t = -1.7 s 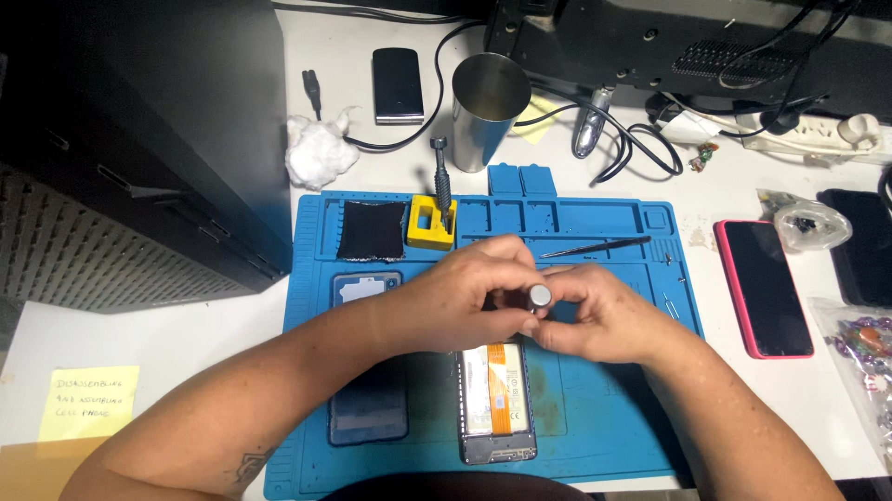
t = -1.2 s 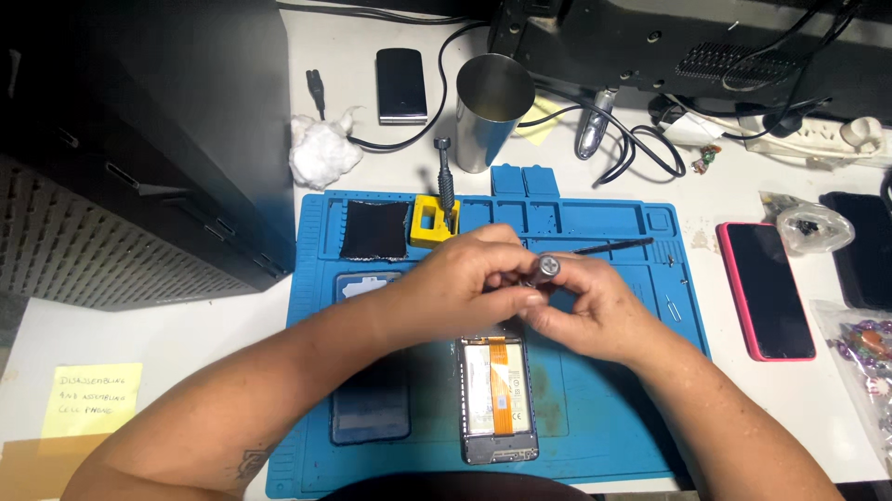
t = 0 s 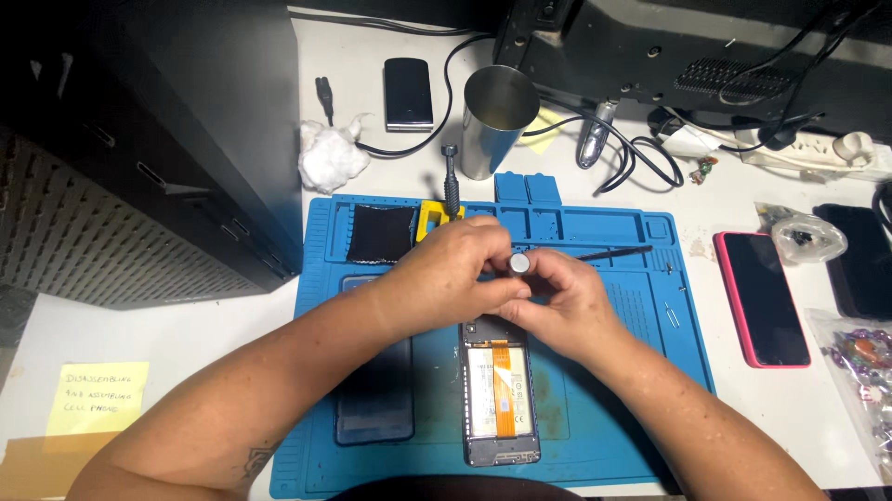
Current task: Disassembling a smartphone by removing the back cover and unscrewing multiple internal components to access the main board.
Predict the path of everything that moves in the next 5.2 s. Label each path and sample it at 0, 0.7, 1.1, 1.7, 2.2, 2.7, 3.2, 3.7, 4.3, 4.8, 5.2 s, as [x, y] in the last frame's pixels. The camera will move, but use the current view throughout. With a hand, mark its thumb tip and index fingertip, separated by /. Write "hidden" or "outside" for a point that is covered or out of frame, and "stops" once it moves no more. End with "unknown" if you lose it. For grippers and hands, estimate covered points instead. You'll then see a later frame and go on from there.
silver precision screwdriver: [514, 269] [520, 269] [505, 266] [516, 270] [521, 276] [526, 267] [546, 262] [544, 264] [543, 263] [532, 261] [532, 262]
left hand: [520, 281]/[502, 275] [530, 293]/[505, 270] [524, 282]/[500, 271] [527, 295]/[507, 268] [528, 298]/[513, 274] [483, 270]/[493, 260] [477, 288]/[482, 295] [479, 290]/[485, 293] [488, 291]/[486, 295] [476, 290]/[480, 292] [458, 274]/[467, 268]
right hand: [495, 303]/[514, 286] [493, 301]/[506, 282] [487, 303]/[497, 272] [490, 301]/[509, 287] [488, 305]/[503, 287] [500, 295]/[500, 266] [510, 288]/[515, 258] [511, 286]/[515, 256] [516, 288]/[519, 259] [507, 289]/[504, 278] [509, 292]/[507, 282]

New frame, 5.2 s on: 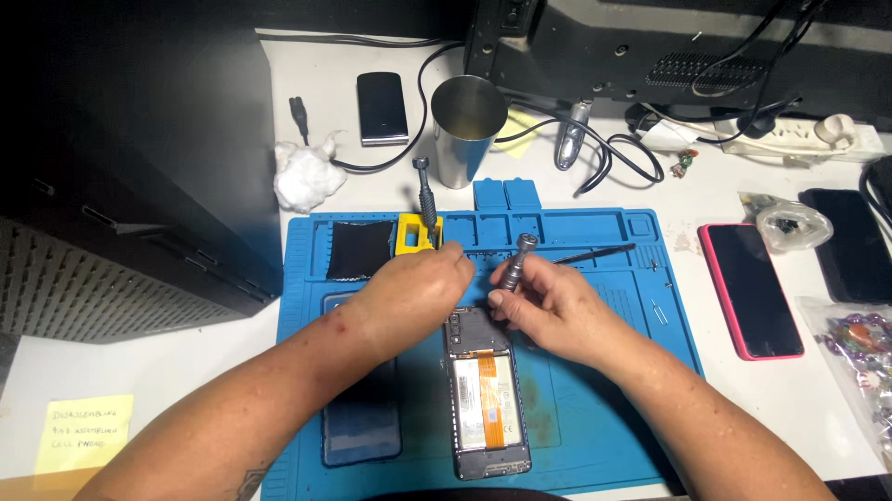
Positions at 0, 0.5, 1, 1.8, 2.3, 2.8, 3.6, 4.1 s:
silver precision screwdriver: [514, 269] [514, 269] [514, 268] [508, 272] [501, 277] [496, 285] [483, 288] [480, 289]
left hand: [443, 285]/[451, 278] [441, 293]/[451, 281] [435, 286]/[432, 289] [451, 346]/[451, 341] [454, 341]/[448, 347] [454, 340]/[449, 346] [484, 302]/[481, 292] [482, 306]/[499, 287]
right hand: [493, 301]/[491, 290] [494, 303]/[493, 292] [496, 293]/[493, 282] [485, 296]/[486, 275] [478, 296]/[479, 275] [472, 302]/[470, 283] [463, 309]/[472, 305] [463, 309]/[463, 304]

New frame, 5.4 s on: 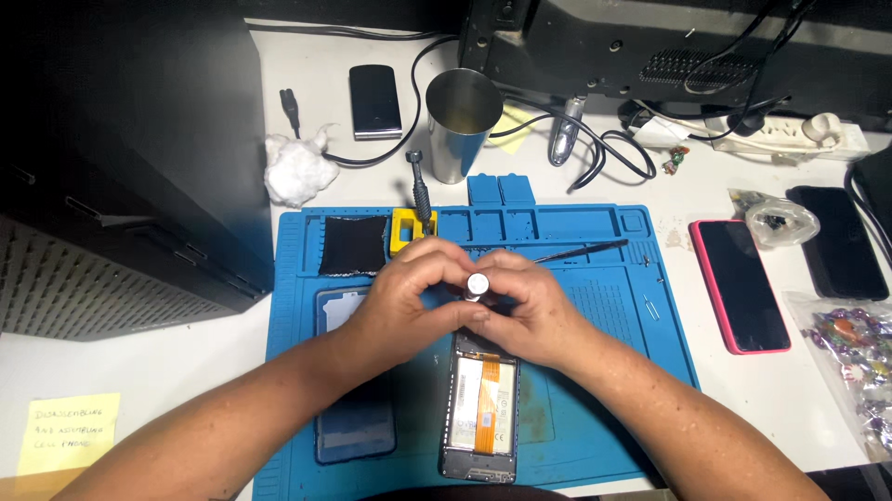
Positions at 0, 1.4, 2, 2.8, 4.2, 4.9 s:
silver precision screwdriver: [475, 289] [495, 314] [486, 326] [472, 314] [473, 324] [519, 300]
left hand: [485, 309]/[475, 288] [442, 288]/[447, 293] [456, 291]/[462, 288] [492, 342]/[461, 326] [477, 343]/[472, 336] [453, 336]/[459, 336]
right hand: [453, 309]/[461, 303] [466, 335]/[460, 317] [456, 347]/[451, 329] [454, 349]/[478, 333] [462, 355]/[479, 348] [488, 328]/[482, 305]

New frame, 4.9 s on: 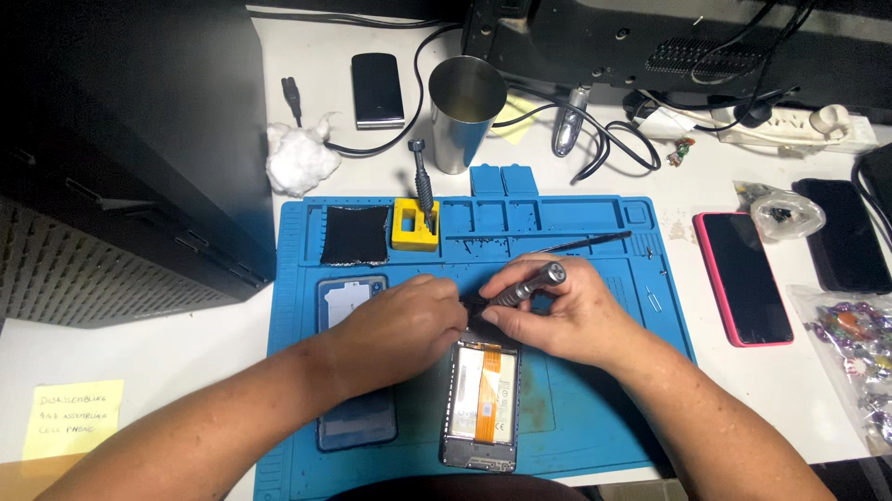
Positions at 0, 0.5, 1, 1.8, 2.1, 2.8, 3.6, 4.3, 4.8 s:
silver precision screwdriver: [521, 289] [528, 288] [525, 280] [532, 297] [536, 302] [537, 322] [515, 303] [514, 310] [516, 300]
left hand: [454, 326]/[461, 326] [459, 330]/[457, 334] [457, 332]/[452, 342] [436, 280]/[437, 284] [437, 281]/[435, 289] [481, 317]/[486, 315] [544, 338]/[507, 311] [545, 339]/[527, 319] [531, 328]/[522, 314]
right hand: [490, 317]/[484, 295] [493, 313]/[489, 291] [503, 307]/[500, 297] [513, 327]/[509, 310] [514, 335]/[509, 317] [504, 350]/[502, 341] [500, 343]/[521, 325] [510, 340]/[533, 337] [515, 336]/[516, 331]

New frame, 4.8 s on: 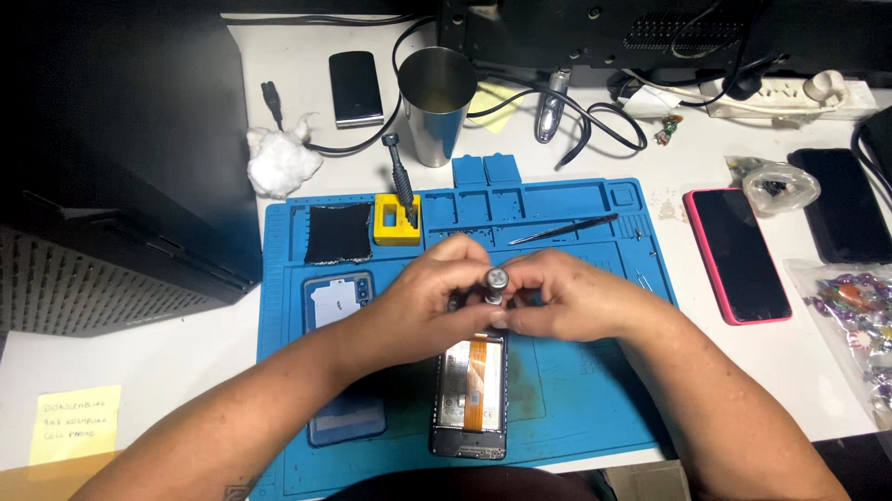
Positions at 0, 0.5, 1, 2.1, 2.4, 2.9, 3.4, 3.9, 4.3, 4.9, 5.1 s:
silver precision screwdriver: [495, 289] [536, 269] [514, 282] hidden hidden hidden hidden hidden [502, 283] [514, 282] [518, 264]
black motherboard cover plate: [474, 315] [474, 315] [474, 315] [447, 268] [446, 281] [447, 287] [439, 272] [454, 262] [418, 287] [406, 331] [386, 364]
left hand: [508, 317]/[500, 303] [454, 334]/[452, 289] [451, 338]/[449, 298] [425, 263]/[433, 257] [416, 278]/[424, 283] [413, 287]/[423, 292] [422, 270]/[430, 269] [426, 263]/[433, 247] [393, 297]/[408, 305] [424, 380]/[417, 381] [455, 464]/[441, 408]
right hand: [497, 325]/[497, 320] [558, 292]/[543, 272] [519, 319]/[513, 285] [469, 272]/[474, 271] [457, 291]/[456, 276] [459, 300]/[447, 272] [461, 279]/[450, 269] [488, 279]/[481, 268] [499, 284]/[495, 259] [523, 300]/[517, 280] [521, 280]/[514, 260]

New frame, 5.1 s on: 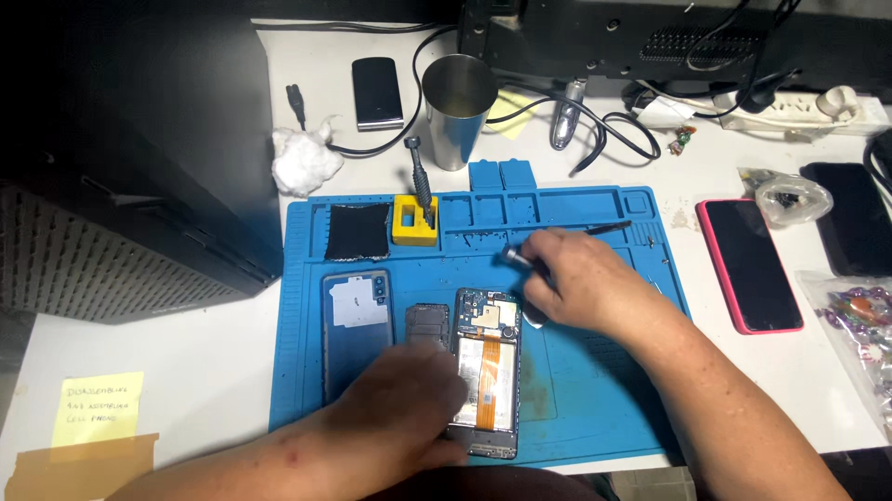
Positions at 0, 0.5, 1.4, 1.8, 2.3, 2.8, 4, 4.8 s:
silver precision screwdriver: [531, 266] [505, 271] [601, 192] [627, 204] [559, 236] [549, 249] [542, 261] [544, 269]
opened smartphone with exposed battery: [485, 373] [485, 375] [515, 264] [496, 327] [500, 370] [502, 374] stops
left hand: [466, 460]/[453, 405] [469, 468]/[464, 422] [449, 321]/[466, 287] [443, 266]/[459, 258] [494, 308]/[503, 294] [488, 315]/[488, 298] [456, 344]/[477, 325] [451, 365]/[474, 326]
right hand: [534, 282]/[527, 262] [507, 280]/[499, 275] [588, 208]/[577, 225] [603, 190]/[586, 216] [555, 209]/[532, 245] [528, 238]/[526, 263] [519, 270]/[518, 273] [523, 275]/[523, 278]

